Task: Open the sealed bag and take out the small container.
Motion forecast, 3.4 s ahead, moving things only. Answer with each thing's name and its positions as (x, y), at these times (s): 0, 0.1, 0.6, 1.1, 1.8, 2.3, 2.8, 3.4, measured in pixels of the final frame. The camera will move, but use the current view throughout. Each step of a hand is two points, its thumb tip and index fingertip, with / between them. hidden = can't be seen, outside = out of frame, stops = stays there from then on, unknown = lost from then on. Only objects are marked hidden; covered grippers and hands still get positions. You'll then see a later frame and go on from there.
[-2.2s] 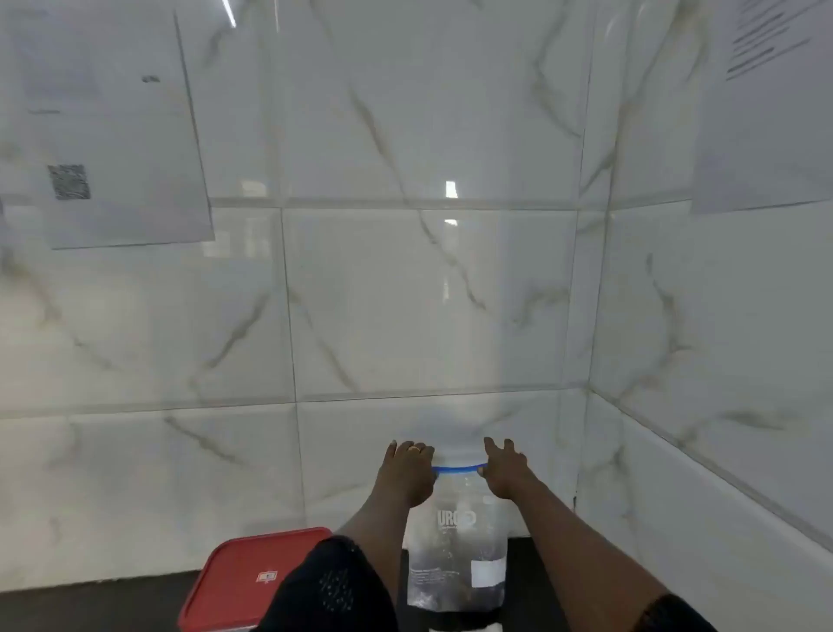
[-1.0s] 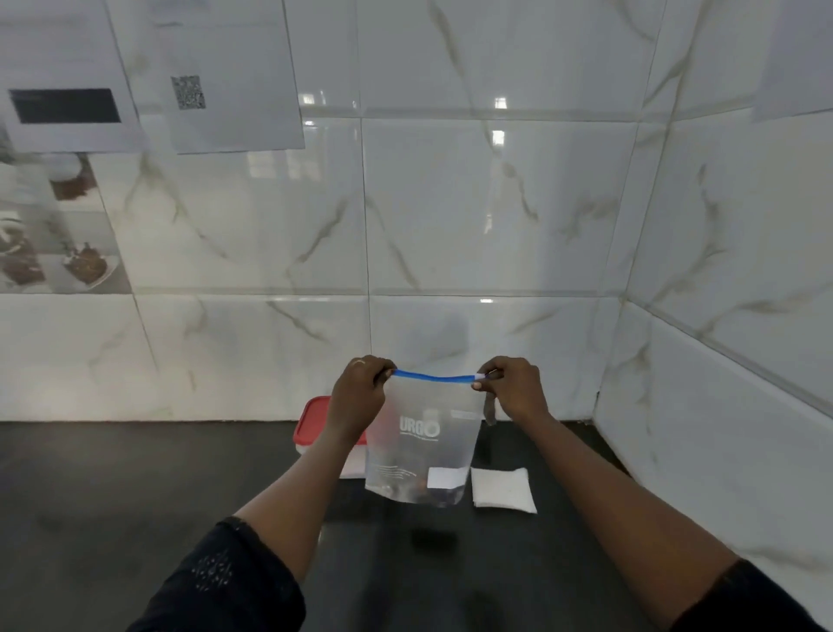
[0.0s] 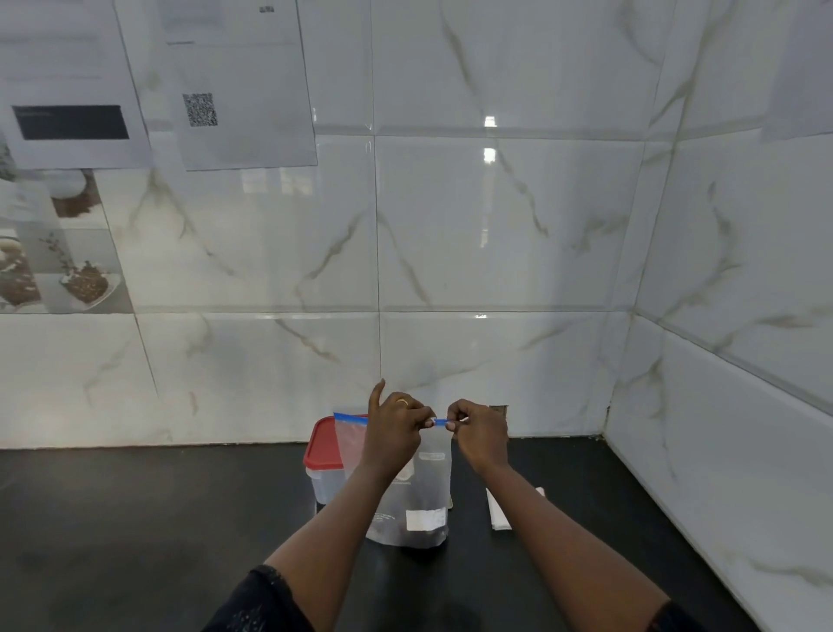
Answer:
clear zip bag with blue seal: (411, 482) (408, 477) (389, 474) (395, 472) (378, 470) stops
small white translucent pouch: hidden hidden hidden hidden (520, 506) (515, 509) (504, 471) (502, 491)
left hand: (415, 418)/(427, 423) (396, 419)/(406, 421) (330, 420)/(335, 432) (397, 413)/(404, 405) (500, 501)/(493, 474) (493, 523)/(486, 528) (519, 469)/(518, 490) (499, 471)/(507, 487)
right hand: (452, 420)/(447, 424) (458, 419)/(451, 422) (458, 422)/(450, 422) (451, 427)/(454, 426) (538, 493)/(546, 499) (546, 522)/(556, 522) (521, 482)/(522, 487) (513, 484)/(512, 477)

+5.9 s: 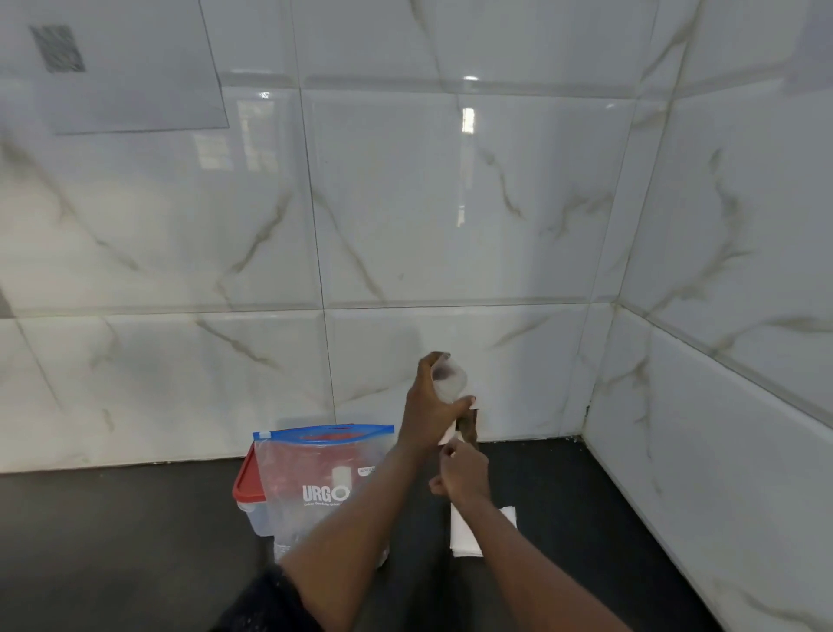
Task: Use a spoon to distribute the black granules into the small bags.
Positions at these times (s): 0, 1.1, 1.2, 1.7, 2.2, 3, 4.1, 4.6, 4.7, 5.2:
clear zip bag with blue seal: (323, 490) (358, 489) (372, 477) (400, 504) (424, 516) (416, 520) (400, 546) (399, 544) (398, 545) (404, 515)
small white translucent pouch: (449, 391) (357, 395) (368, 387) (420, 448) (430, 464) (424, 468) (416, 489) (413, 483) (409, 485) (396, 472)
wooden spoon: hidden hidden hidden hidden (519, 463) (445, 494) hidden hidden hidden hidden
left hand: (474, 401)/(448, 357) (356, 429)/(358, 398) (366, 418)/(367, 391) (418, 484)/(416, 456) (429, 491)/(424, 455) (425, 491)/(419, 469) (417, 518)/(419, 475) (418, 509)/(416, 472) (414, 511)/(413, 472) (406, 498)/(403, 457)
right hand: (447, 449)/(437, 452) (408, 425)/(418, 423) (417, 413)/(423, 410) (455, 474)/(480, 451) (480, 488)/(497, 476) (465, 505)/(450, 500) (412, 561)/(418, 522) (411, 519)/(416, 512) (414, 534)/(422, 518) (424, 487)/(412, 514)

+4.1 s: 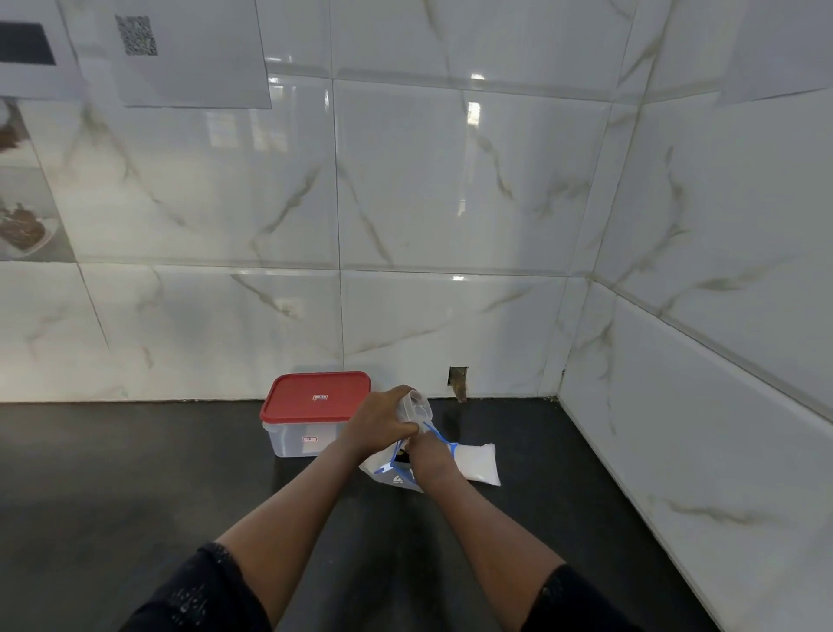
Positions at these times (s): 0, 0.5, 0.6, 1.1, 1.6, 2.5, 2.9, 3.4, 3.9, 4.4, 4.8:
clear zip bag with blue seal: (397, 464) (394, 463) (392, 463) (398, 439) (397, 451) (403, 456) (407, 460) (412, 461) (412, 462) (425, 457) (435, 451)
small white translucent pouch: (414, 408) (411, 406) (408, 406) (399, 394) (398, 402) (395, 419) (403, 419) (407, 423) (406, 426) (417, 415) (412, 409)
wooden spoon: hidden hidden hidden hidden hidden (401, 450) (405, 456) (411, 465) (410, 466) (429, 458) (462, 447)
left hand: (414, 427)/(416, 400) (415, 424)/(414, 398) (411, 424)/(412, 398) (406, 411)/(404, 384) (402, 417)/(404, 390) (401, 437)/(399, 399) (418, 434)/(406, 401) (415, 442)/(410, 410) (415, 444)/(410, 414) (427, 435)/(422, 402) (431, 432)/(413, 386)
right hand: (407, 469)/(413, 445) (409, 435)/(412, 434) (410, 449)/(416, 440) (420, 410)/(410, 428) (428, 424)/(417, 431) (397, 454)/(403, 446) (406, 470)/(420, 457) (421, 457)/(428, 462) (431, 456)/(427, 446) (450, 443)/(448, 446) (495, 442)/(487, 437)

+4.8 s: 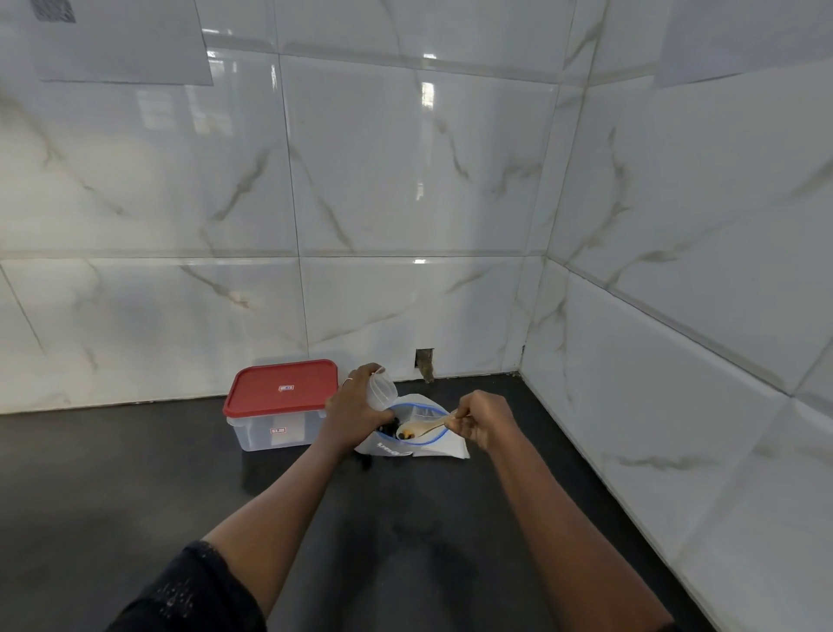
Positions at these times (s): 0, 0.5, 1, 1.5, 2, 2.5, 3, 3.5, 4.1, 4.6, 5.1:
clear zip bag with blue seal: (406, 430) (410, 430) (405, 430) (404, 430) (402, 430) (404, 438) stops
small white translucent pouch: (381, 391) (383, 395) (376, 391) (378, 391) (384, 396) (391, 400) (380, 394) (382, 395) (385, 402) (373, 405) (374, 409)
wooden spoon: (432, 424) (433, 376) (401, 381) (441, 397) (396, 433) (392, 435) (388, 437) (392, 433) (387, 440) stops
left hand: (402, 412)/(381, 369) (406, 417)/(385, 376) (397, 413)/(380, 374) (396, 410)/(380, 376) (406, 412)/(389, 384) (408, 415)/(396, 385) (396, 410)/(385, 381) (400, 410)/(386, 380) (400, 420)/(392, 388) (392, 420)/(382, 390) (391, 427)/(385, 395)
right hand: (463, 416)/(455, 412) (469, 373)/(461, 371) (421, 373)/(405, 375) (466, 374)/(461, 388) (410, 421)/(402, 423) (413, 426)/(414, 427) (402, 426)/(399, 430) (411, 418)/(404, 420) (417, 431)/(414, 430) (401, 431)/(397, 430) (415, 433)/(411, 431)

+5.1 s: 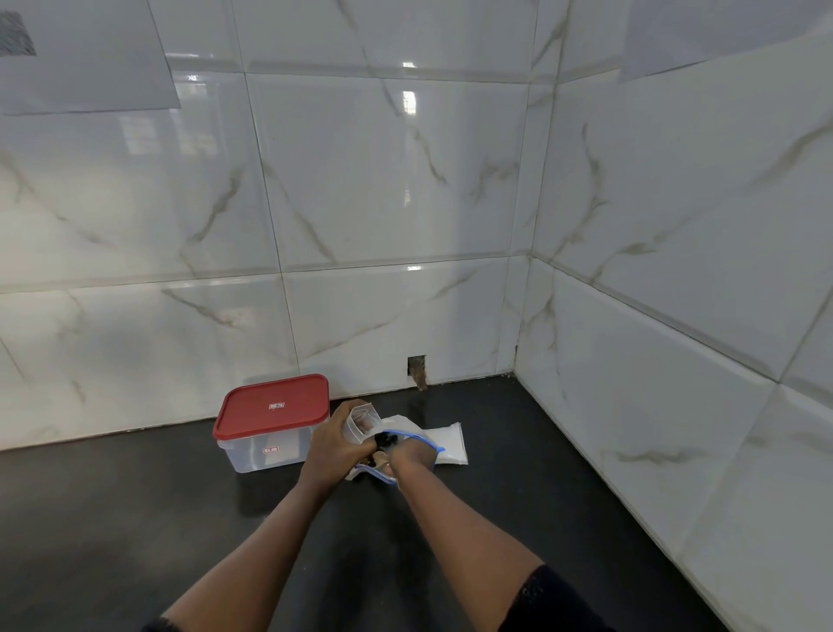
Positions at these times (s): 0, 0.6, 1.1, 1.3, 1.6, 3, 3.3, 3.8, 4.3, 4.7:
clear zip bag with blue seal: (388, 450) (371, 457) (375, 455) (374, 454) (372, 451) (387, 453) (390, 455) (390, 455) (379, 461) (381, 459)
small white translucent pouch: (362, 422) (343, 426) (346, 422) (344, 423) (341, 424) (361, 429) (370, 427) (365, 426) (356, 424) (359, 420)
wooden spoon: (381, 459) (362, 462) (365, 455) (363, 456) (361, 456) (379, 461) (388, 459) (378, 464) (368, 471) (367, 467)
left hand: (379, 440)/(373, 407) (366, 440)/(349, 413) (377, 429)/(355, 405) unknown
right hand: (407, 444)/(404, 442) (382, 452)/(373, 452) (385, 442)/(376, 440) unknown

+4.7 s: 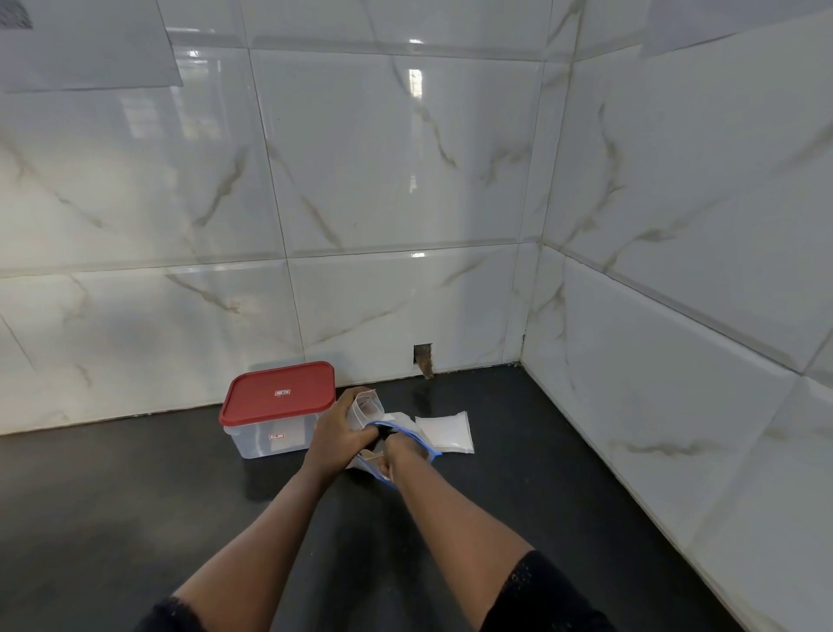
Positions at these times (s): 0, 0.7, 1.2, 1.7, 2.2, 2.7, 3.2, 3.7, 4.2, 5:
clear zip bag with blue seal: (388, 447) (392, 437) (396, 433) (393, 437) (391, 437) (395, 435) (401, 432) (410, 426) stops
small white translucent pouch: (366, 408) (371, 399) (377, 400) (372, 402) (371, 401) (373, 401) (378, 396) (383, 392) (390, 393) (387, 387)
wooden spoon: (374, 455) (393, 437) (391, 446) (386, 444) (379, 445) (385, 445) (415, 429) (444, 419) (429, 379) (410, 370)
left hand: (383, 427)/(376, 393) (389, 414)/(378, 386) (392, 419)/(383, 389) (387, 420)/(385, 389) (387, 420)/(381, 390) (387, 420)/(380, 392) (399, 414)/(382, 385) (406, 411)/(386, 380) (410, 413)/(389, 378) (401, 407)/(386, 374)
right hand: (389, 436)/(380, 433) (415, 427)/(411, 422) (421, 434)/(413, 426) (404, 429)/(393, 433) (400, 431)/(391, 431) (415, 432)/(408, 429) (429, 426)/(432, 417) (470, 416)/(455, 418) (457, 378)/(445, 379) (431, 368)/(407, 359)

